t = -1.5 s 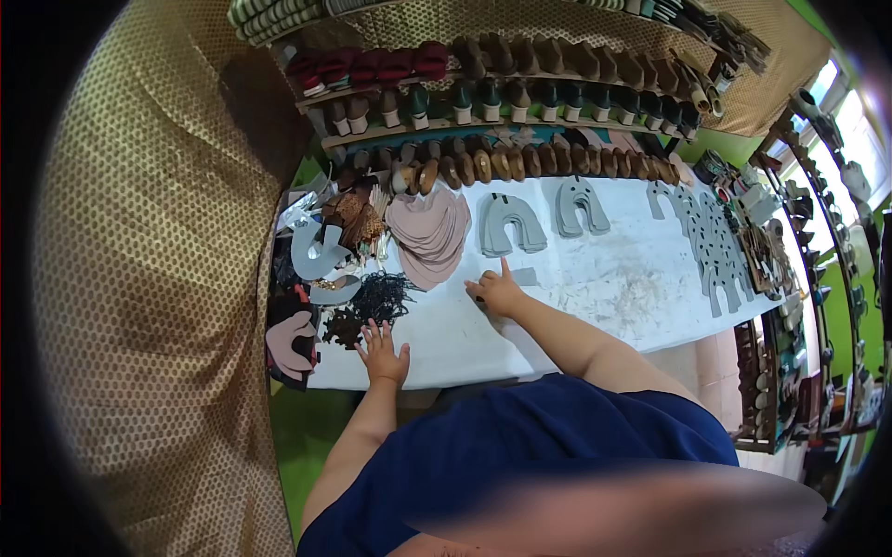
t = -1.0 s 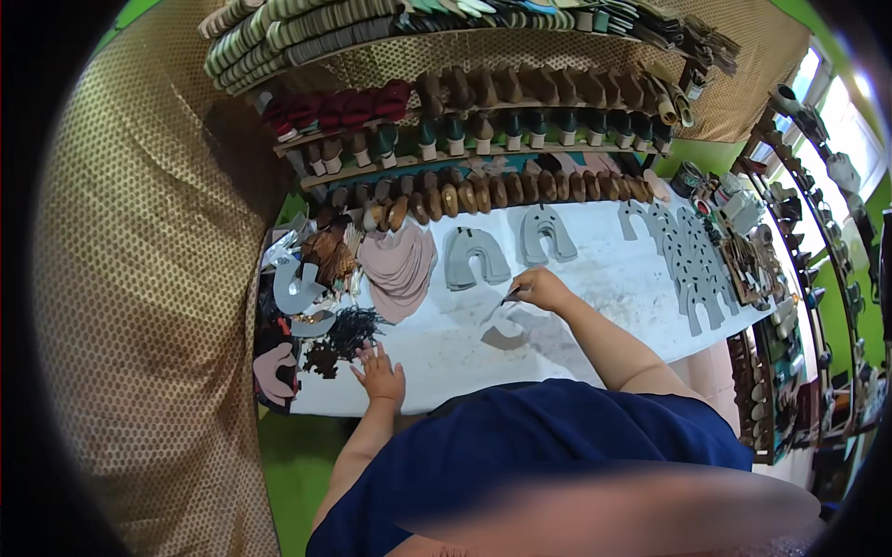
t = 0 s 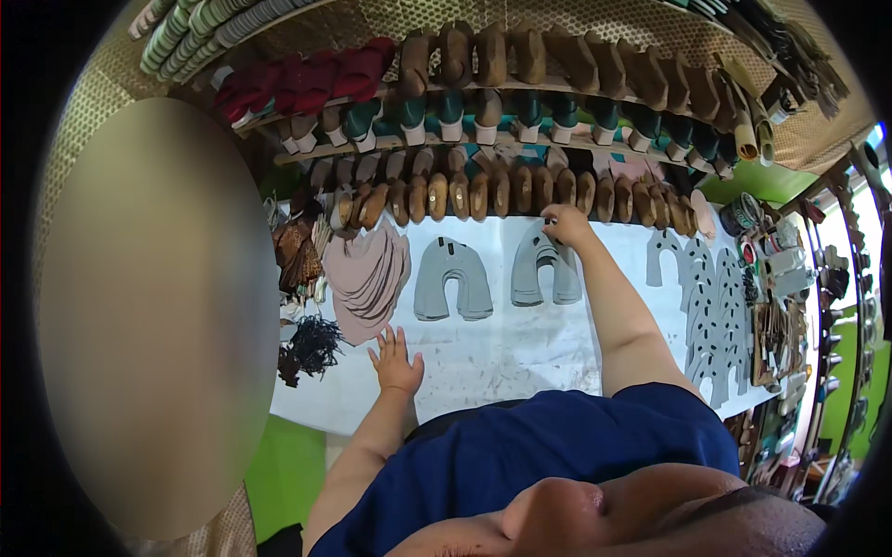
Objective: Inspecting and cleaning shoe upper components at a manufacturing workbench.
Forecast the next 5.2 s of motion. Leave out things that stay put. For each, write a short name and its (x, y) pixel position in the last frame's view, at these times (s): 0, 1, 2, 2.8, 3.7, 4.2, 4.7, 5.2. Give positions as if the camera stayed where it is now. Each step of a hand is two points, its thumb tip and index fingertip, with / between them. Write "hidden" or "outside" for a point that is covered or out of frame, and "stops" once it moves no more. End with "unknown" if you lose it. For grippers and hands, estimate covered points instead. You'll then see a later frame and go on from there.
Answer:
grey U-shaped shoe upper: (452, 265) (447, 265) (461, 376) (464, 352) (427, 368) (427, 368) (423, 367) (407, 387)
small dark tab: hidden hidden hidden hidden hidden hidden (309, 379) (389, 383)
right hand: (543, 235)/(543, 223) (456, 254)/(455, 239) (457, 357)/(450, 352) (443, 365)/(445, 353) (460, 401)/(465, 370) (471, 391)/(484, 363) (450, 387)/(457, 363) (395, 395)/(393, 387)

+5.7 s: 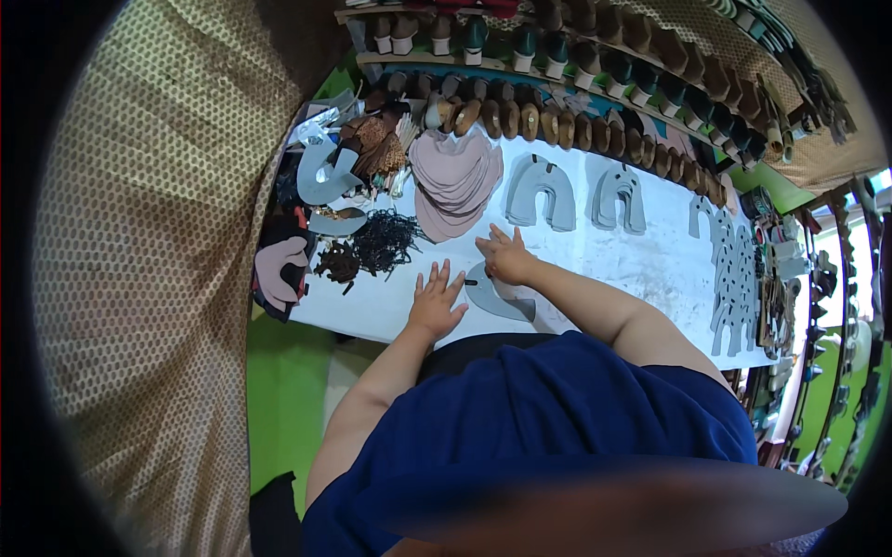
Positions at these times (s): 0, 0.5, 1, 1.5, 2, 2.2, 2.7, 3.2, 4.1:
left hand: (465, 307)/(463, 274) (464, 306)/(464, 276) (464, 306)/(464, 276) (463, 305)/(463, 275) (478, 289)/(470, 285) (483, 280)/(478, 280) (486, 279)/(485, 278) (476, 280)/(476, 276) (478, 285)/(475, 287)
right hand: (494, 271)/(485, 253) (492, 269)/(479, 250) (489, 267)/(476, 253) (504, 291)/(492, 274) (502, 291)/(488, 274) (500, 291)/(486, 275) (508, 289)/(500, 276) stops

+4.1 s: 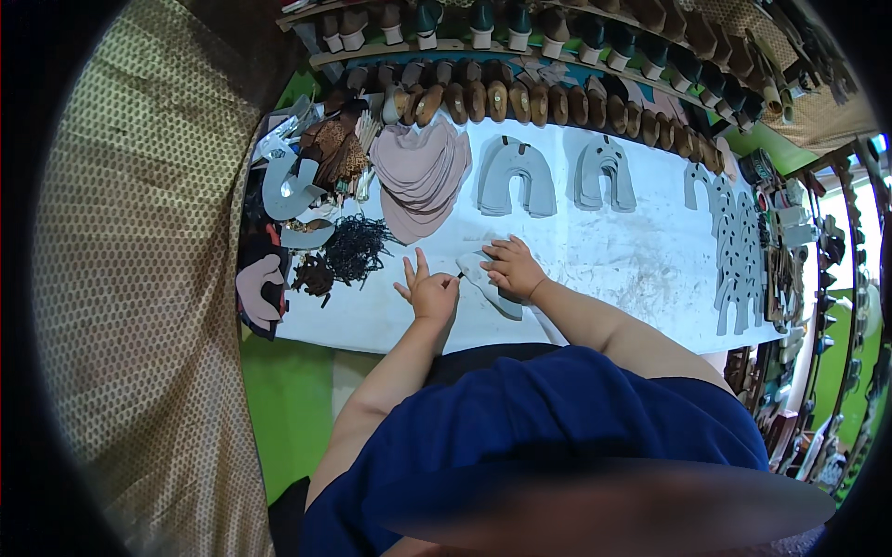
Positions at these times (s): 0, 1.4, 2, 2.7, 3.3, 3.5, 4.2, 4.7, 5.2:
small dark tab: hidden hidden (384, 303) (472, 290) (469, 288) (470, 287) (468, 290) hidden hidden
left hand: (458, 283)/(455, 285) (338, 303)/(326, 292) (373, 307)/(374, 307) (456, 306)/(448, 269) unknown
right hand: (491, 277)/(484, 266) (496, 267)/(488, 241) (494, 269)/(490, 240) (475, 294)/(479, 295) (473, 292)/(476, 293) (473, 290)/(478, 291) (478, 313)/(469, 292) stops

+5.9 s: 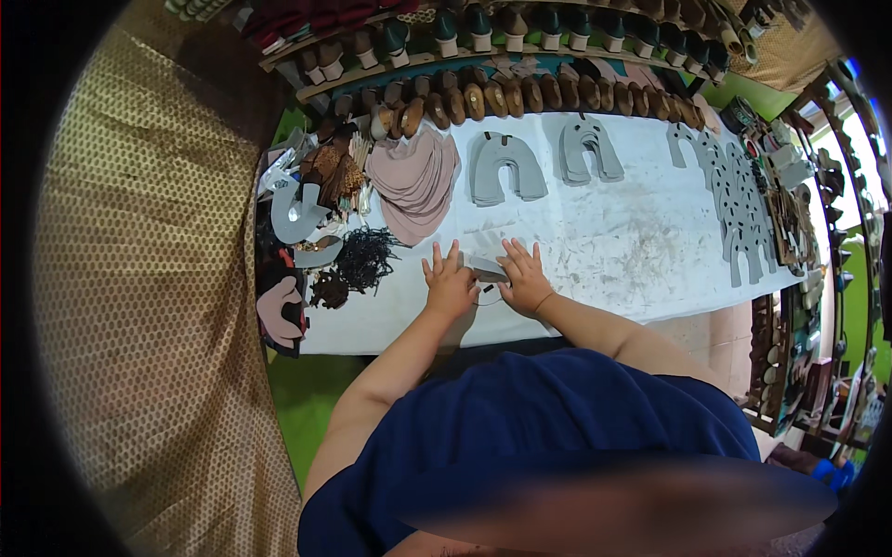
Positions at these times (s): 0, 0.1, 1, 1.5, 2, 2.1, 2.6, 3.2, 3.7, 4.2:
grey U-shaped shoe upper: (484, 273) (486, 274) (487, 279) (496, 276) (477, 274) (478, 273) (484, 260) (475, 267) (479, 260) (481, 255)
left hand: (477, 290)/(473, 284) (477, 290)/(474, 282) (468, 276)/(467, 274) (479, 308)/(474, 288) (464, 279)/(457, 284) (464, 280)/(456, 285) (476, 286)/(462, 252) (419, 312)/(390, 278) (400, 336)/(364, 303) (399, 331)/(362, 299)

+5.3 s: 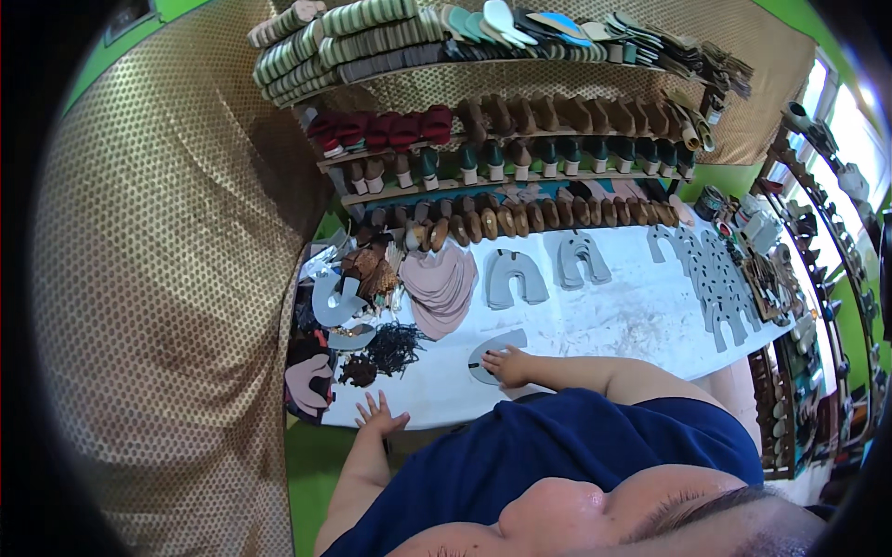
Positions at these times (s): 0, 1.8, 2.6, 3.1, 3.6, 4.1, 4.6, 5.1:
grey U-shaped shoe upper: (488, 358) (490, 358) (490, 365) (493, 359) (529, 320) (591, 290) (594, 265) (578, 250)
right hand: (498, 384)/(481, 356) (485, 371)/(474, 350) (486, 369)/(484, 367) (486, 364)/(482, 365) (532, 318)/(532, 312) (604, 282)/(602, 274) (594, 262)/(591, 259) (571, 239)/(569, 238)

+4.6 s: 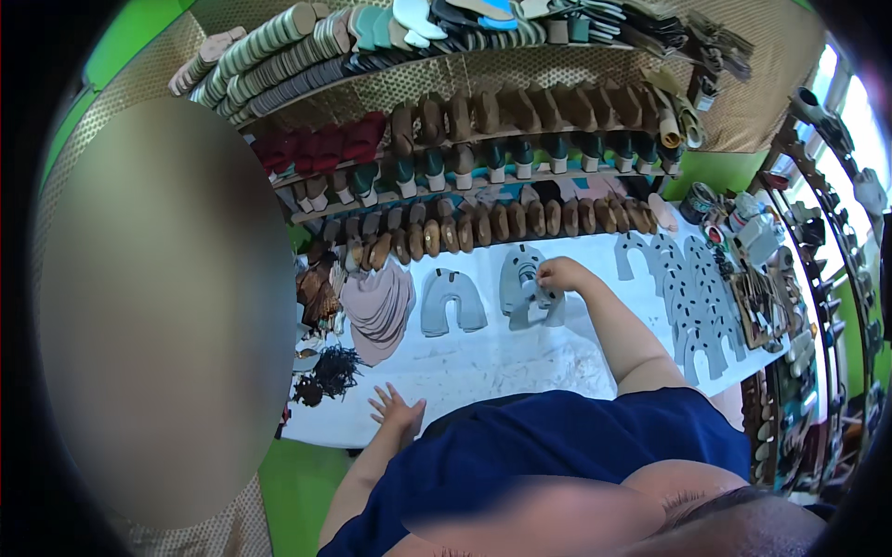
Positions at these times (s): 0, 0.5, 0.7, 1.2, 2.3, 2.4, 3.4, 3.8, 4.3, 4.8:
grey U-shaped shoe upper: (535, 294) (528, 269) stops
grey U-shaped shoe upper: (452, 290) (452, 290) (452, 290) (452, 290) (452, 290) (452, 290) (449, 298) (456, 323) (447, 383) (450, 377)
right hand: (542, 284)/(540, 280) (526, 252)/(524, 249) (513, 255)/(514, 237) (506, 281)/(512, 262) (503, 280)/(508, 259) (502, 279)/(507, 256) (455, 291)/(452, 287) (458, 322)/(451, 316) (440, 365)/(437, 361) (431, 395)/(436, 371)

